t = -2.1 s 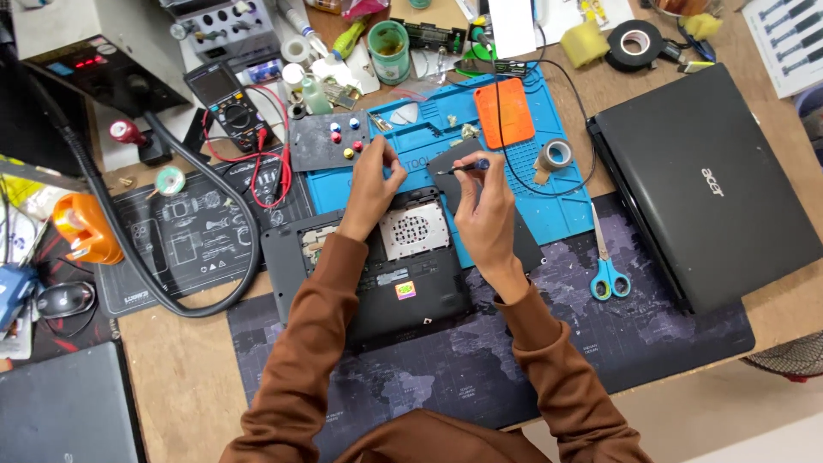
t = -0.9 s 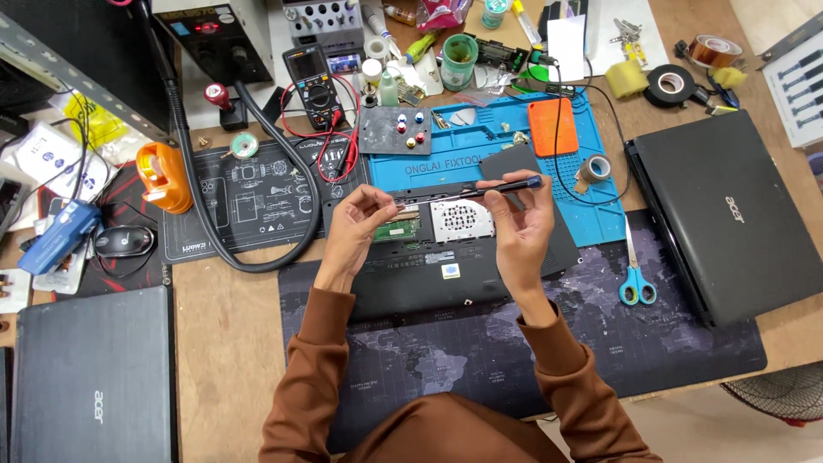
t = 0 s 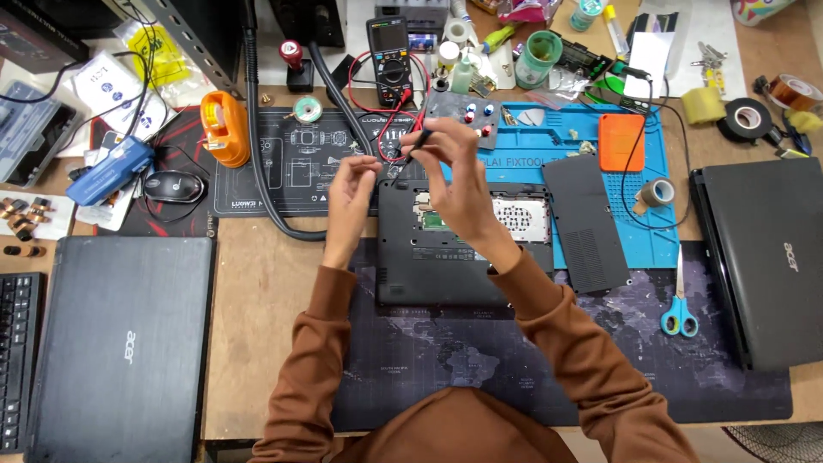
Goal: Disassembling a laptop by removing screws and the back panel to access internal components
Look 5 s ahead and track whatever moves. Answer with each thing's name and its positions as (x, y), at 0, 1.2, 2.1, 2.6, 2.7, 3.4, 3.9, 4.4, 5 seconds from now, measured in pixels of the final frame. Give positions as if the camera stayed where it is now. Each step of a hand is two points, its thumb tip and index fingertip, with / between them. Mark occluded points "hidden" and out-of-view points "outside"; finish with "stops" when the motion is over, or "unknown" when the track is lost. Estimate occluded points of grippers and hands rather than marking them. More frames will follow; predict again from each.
precision screwdriver with dark blue handle: (414, 147) (374, 150) (377, 150) (368, 158) (375, 166) (540, 202) (610, 208) stops
left hand: (371, 172)/(376, 158) (384, 189)/(385, 168) (388, 191)/(385, 170) (389, 189)/(388, 167) (391, 188)/(389, 174) (469, 174)/(476, 176) (544, 162)/(544, 163) (545, 140)/(546, 141) (542, 139)/(548, 140)
right hand: (416, 150)/(430, 120) (374, 139)/(371, 126) (368, 142)/(374, 128) (356, 164)/(360, 138) (374, 169)/(377, 150) (514, 203)/(510, 193) (603, 212)/(591, 208) stops

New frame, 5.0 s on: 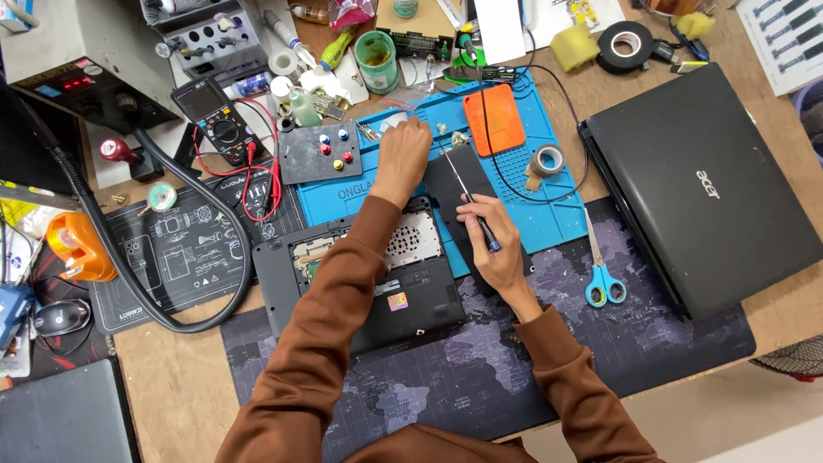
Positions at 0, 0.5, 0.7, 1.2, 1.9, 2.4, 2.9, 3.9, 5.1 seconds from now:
precision screwdriver with dark blue handle: (473, 208) (474, 207) (482, 211) (499, 236) (445, 246) (463, 247) (498, 253) (480, 325) (486, 316)
left hand: (413, 139)/(419, 139) (412, 145)/(412, 141) (409, 148)/(409, 146) (380, 208)/(383, 211) (342, 245)/(347, 246) (352, 246)/(358, 250) (402, 252)/(413, 238) (469, 332)/(473, 332) (440, 316)/(500, 325)
right hand: (471, 216)/(458, 216) (470, 216)/(458, 213) (480, 216)/(470, 210) (491, 231)/(485, 225) (456, 247)/(461, 237) (470, 249)/(475, 237) (494, 254)/(502, 238) (474, 330)/(490, 321) (767, 329)/(750, 292)

